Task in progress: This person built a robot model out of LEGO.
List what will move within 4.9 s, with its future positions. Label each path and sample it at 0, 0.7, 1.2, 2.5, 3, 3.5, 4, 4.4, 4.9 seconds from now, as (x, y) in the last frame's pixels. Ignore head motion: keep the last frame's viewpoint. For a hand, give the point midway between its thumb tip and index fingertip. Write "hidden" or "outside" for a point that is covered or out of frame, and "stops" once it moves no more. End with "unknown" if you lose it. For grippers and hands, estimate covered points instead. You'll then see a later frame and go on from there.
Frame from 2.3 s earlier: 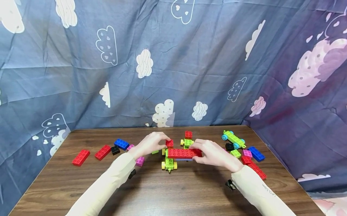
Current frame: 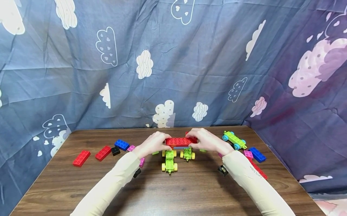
right hand: (192, 142) (194, 142) (198, 133) (193, 133) (191, 133) (195, 133) (203, 150) (200, 162) (199, 164)

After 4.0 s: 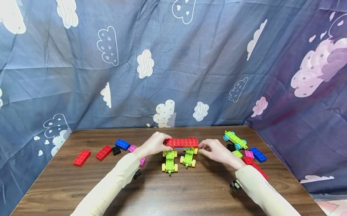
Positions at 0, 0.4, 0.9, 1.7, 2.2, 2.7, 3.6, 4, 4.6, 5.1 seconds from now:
green LEGO car base with yellow wheels and red brick: (189, 154) (189, 154) (189, 154) (195, 160) stops
right hand: (204, 150) (201, 162) (200, 164) (207, 168) (207, 167) (201, 144) stops

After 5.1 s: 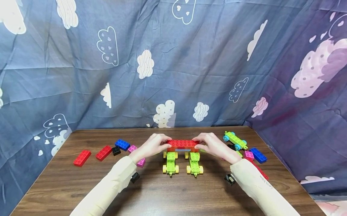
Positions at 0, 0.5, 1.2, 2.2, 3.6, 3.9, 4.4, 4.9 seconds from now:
left hand: (177, 143) (177, 143) (177, 143) (164, 140) (122, 151) (124, 153) (125, 155) (126, 152)

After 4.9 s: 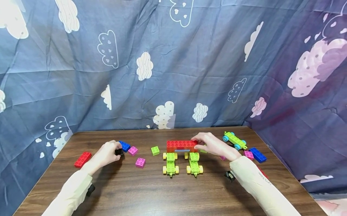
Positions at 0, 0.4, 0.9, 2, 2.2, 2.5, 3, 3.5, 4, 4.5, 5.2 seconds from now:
small black LEGO brick: (119, 152) (127, 146) (141, 141) (160, 139) (163, 140) (165, 140) stops
left hand: (126, 153) (133, 147) (147, 141) (167, 139) (170, 140) (172, 140) (173, 141) stops

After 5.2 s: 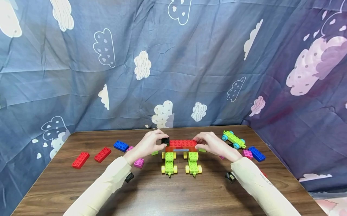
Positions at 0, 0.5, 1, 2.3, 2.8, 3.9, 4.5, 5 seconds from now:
small black LEGO brick: hidden hidden hidden (228, 147) (223, 144) (220, 141) (210, 139) (203, 140)
right hand: (200, 144) (199, 144) (200, 144) (232, 145) (230, 143) (226, 140) (217, 139) (209, 138)

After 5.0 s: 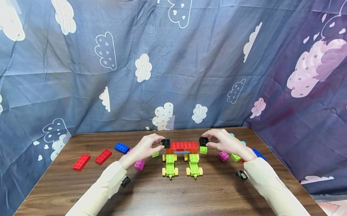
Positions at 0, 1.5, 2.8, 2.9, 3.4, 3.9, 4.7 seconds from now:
right hand: (210, 140) (203, 142) (201, 143) (201, 143) (201, 143) stops

